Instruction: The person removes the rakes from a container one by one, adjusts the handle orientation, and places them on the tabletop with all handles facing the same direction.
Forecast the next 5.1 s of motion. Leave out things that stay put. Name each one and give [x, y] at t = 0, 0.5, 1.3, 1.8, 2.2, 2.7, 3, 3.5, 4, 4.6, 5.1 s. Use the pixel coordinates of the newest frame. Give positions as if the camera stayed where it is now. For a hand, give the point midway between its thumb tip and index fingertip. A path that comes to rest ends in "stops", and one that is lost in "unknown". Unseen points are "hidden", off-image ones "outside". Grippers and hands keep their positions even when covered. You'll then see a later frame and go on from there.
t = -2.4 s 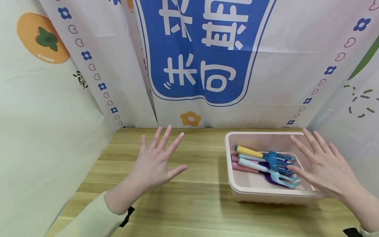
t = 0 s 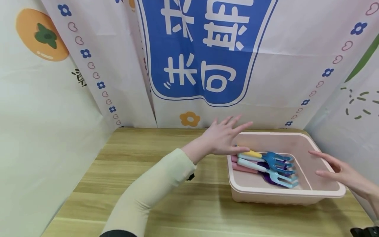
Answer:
blue rake with yellow handle: [265, 156] [265, 156] [266, 155] [265, 157] [264, 158] [268, 152] [272, 140] [249, 126] [212, 131] [174, 141] [158, 147]
left hand: [246, 136] [261, 149] [255, 155] [246, 153] [246, 153] [248, 150] [251, 143] [231, 136] [200, 141] [166, 151] [150, 157]

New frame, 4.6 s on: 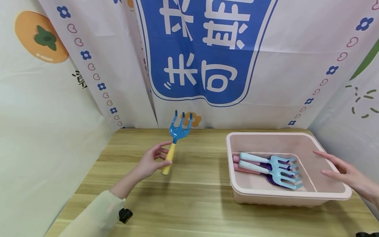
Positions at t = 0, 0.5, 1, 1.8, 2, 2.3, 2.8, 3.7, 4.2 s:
blue rake with yellow handle: [174, 142] [158, 148] [148, 149] [146, 152] stops
left hand: [166, 152] [151, 158] [141, 157] [140, 159] [140, 159] [140, 159] [145, 150] [211, 155] [236, 143]

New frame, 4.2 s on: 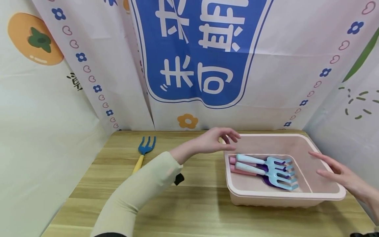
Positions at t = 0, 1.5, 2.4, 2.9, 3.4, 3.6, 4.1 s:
light blue rake: [264, 163] [265, 162] [266, 162] [268, 158] [269, 147] [265, 144] [242, 130]
left hand: [233, 144] [249, 161] [246, 159] [248, 157] [248, 150] [244, 149] [223, 141]

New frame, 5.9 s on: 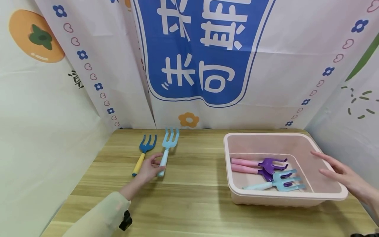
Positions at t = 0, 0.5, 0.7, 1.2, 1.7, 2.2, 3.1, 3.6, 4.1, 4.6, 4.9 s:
left hand: [159, 161] [155, 162] [155, 162] [155, 163] [157, 155] [177, 146] [229, 139] [246, 140] [255, 156] [253, 160] [248, 161]

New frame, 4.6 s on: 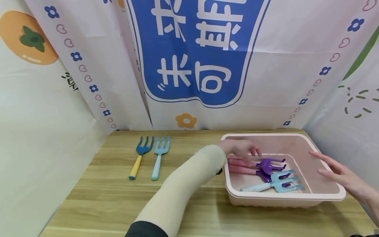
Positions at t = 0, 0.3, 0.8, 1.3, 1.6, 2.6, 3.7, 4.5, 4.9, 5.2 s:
purple rake with pink handle: [258, 165] [258, 165] [258, 166] [258, 169] [260, 169] [262, 158] [260, 138] [233, 129] [211, 129] [197, 134]
left hand: [251, 161] [246, 162] [240, 167] [239, 170] [238, 167] [239, 156] [237, 143] [215, 140] [199, 143] [188, 149]

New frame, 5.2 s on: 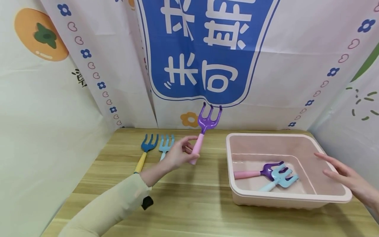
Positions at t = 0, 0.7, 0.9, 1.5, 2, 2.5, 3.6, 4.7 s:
purple rake with pink handle: [203, 132] [186, 148] [183, 149] [182, 150] [182, 151] [182, 151] [182, 145] [182, 145]
left hand: [194, 147] [181, 159] [179, 159] [177, 159] [178, 159] [177, 160] [210, 151] [251, 147]

